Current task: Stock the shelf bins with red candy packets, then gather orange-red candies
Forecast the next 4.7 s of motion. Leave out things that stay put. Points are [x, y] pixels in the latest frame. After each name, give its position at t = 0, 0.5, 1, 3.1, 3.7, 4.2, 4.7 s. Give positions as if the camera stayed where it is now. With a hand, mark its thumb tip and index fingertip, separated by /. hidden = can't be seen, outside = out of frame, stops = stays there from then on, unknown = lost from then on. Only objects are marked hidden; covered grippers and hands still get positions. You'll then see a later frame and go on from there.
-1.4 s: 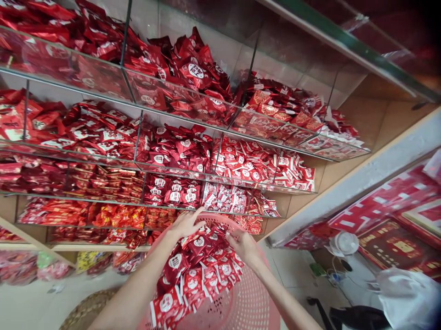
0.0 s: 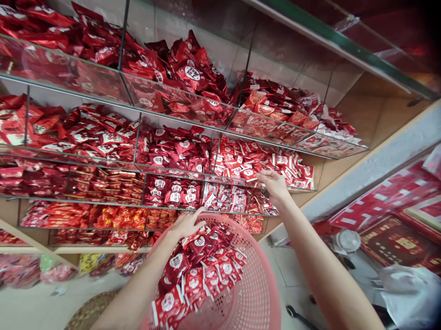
pink plastic basket: [214, 282] [213, 283] [213, 282] [212, 281] [214, 276] [214, 273] [213, 278]
red candy packet with round white logo: [256, 176] [256, 188] [240, 253] [236, 253] hidden hidden hidden
right hand: [255, 173]/[260, 173] [268, 187]/[270, 181] [247, 247]/[243, 238] [239, 244]/[234, 243] [260, 176]/[260, 174] [264, 167]/[263, 168] [271, 166]/[266, 168]

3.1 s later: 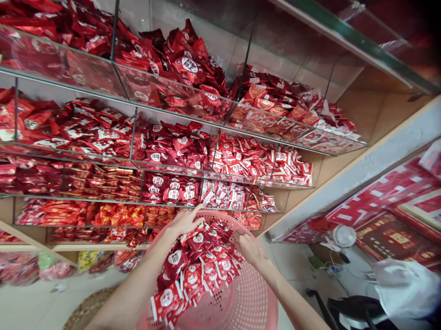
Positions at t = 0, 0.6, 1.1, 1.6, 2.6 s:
red candy packet with round white logo: hidden hidden [261, 163] [266, 163] [238, 251]
right hand: [238, 241]/[233, 240] [260, 173]/[259, 171] [264, 164]/[263, 165] [270, 163]/[266, 165] [247, 245]/[246, 250]

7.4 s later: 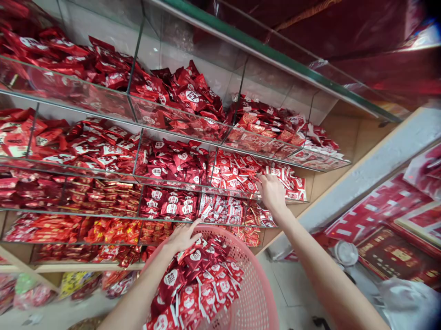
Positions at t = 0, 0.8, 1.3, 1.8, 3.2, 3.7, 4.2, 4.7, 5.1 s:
pink plastic basket: [210, 291] [211, 290] [209, 295] [207, 297] [206, 297] [209, 291] [211, 288] [208, 299] [207, 300]
red candy packet with round white logo: [255, 182] [259, 192] [237, 232] [235, 258] hidden hidden hidden hidden hidden
red candy packet with round white logo: hidden hidden hidden hidden hidden [246, 185] [243, 178] [232, 239] [221, 267]
right hand: [259, 181]/[259, 181] [269, 196]/[265, 194] [247, 239]/[243, 238] [244, 256]/[239, 255] [238, 260]/[237, 249] [255, 191]/[254, 183] [249, 176]/[251, 173] [242, 236]/[241, 238] [228, 264]/[230, 260]

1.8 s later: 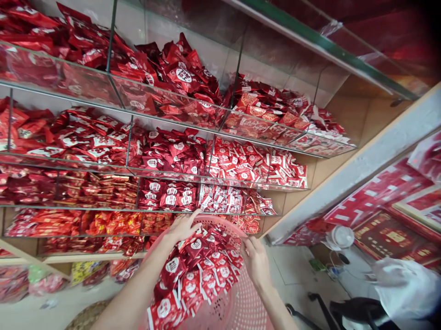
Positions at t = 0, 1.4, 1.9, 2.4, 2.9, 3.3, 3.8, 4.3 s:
pink plastic basket: [208, 282] [208, 282] [211, 277] [212, 274] [209, 284] [208, 285] [209, 285] [211, 276]
red candy packet with round white logo: hidden hidden [246, 174] [243, 167] [231, 228] [221, 255] [220, 253] hidden
right hand: [243, 244]/[239, 243] [238, 247]/[236, 237] [255, 180]/[254, 172] [248, 165]/[250, 161] [242, 225]/[240, 227] [228, 252]/[230, 248] [230, 252]/[226, 251] [249, 203]/[244, 203]

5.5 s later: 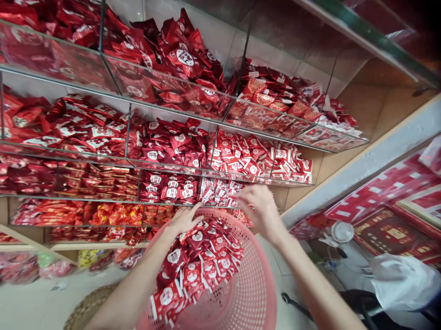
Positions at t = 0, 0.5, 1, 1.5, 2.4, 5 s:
pink plastic basket: [210, 276] [209, 277] [210, 278] [212, 281] [238, 276] [288, 263]
left hand: [203, 216]/[203, 203] [202, 217]/[202, 204] [202, 217]/[202, 203] [201, 217]/[200, 206] [225, 208]/[216, 205] [249, 264]/[236, 247]
right hand: [239, 202]/[232, 195] [200, 266]/[197, 264] [211, 263]/[203, 254] [217, 264]/[208, 256] [249, 252]/[243, 246] [297, 218]/[292, 219]

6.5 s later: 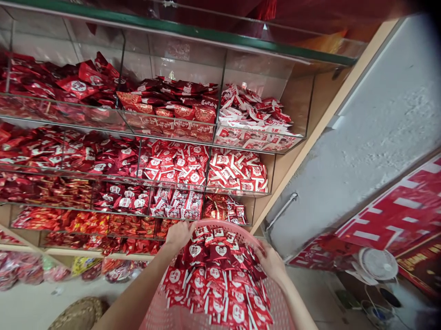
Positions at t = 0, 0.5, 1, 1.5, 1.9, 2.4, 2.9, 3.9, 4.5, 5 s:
pink plastic basket: [215, 288] [218, 276] [221, 277] [219, 280] [216, 292] [219, 294] [218, 291] [219, 273] [219, 281] [220, 299]
orange-red candy packet with cream edges: hidden hidden [249, 184] [250, 184] [202, 265] [181, 323] [182, 319] hidden [187, 310] [184, 317]
orange-red candy packet with cream edges: hidden hidden hidden hidden hidden hidden hidden [253, 173] [259, 174] [200, 305]
right hand: [257, 247]/[255, 242] [262, 219]/[259, 213] [257, 181]/[256, 181] [261, 182]/[259, 183] [218, 258]/[219, 262] [186, 312]/[195, 313] outside/[194, 320] [251, 179]/[256, 174] [271, 173]/[268, 172] [213, 299]/[212, 309]

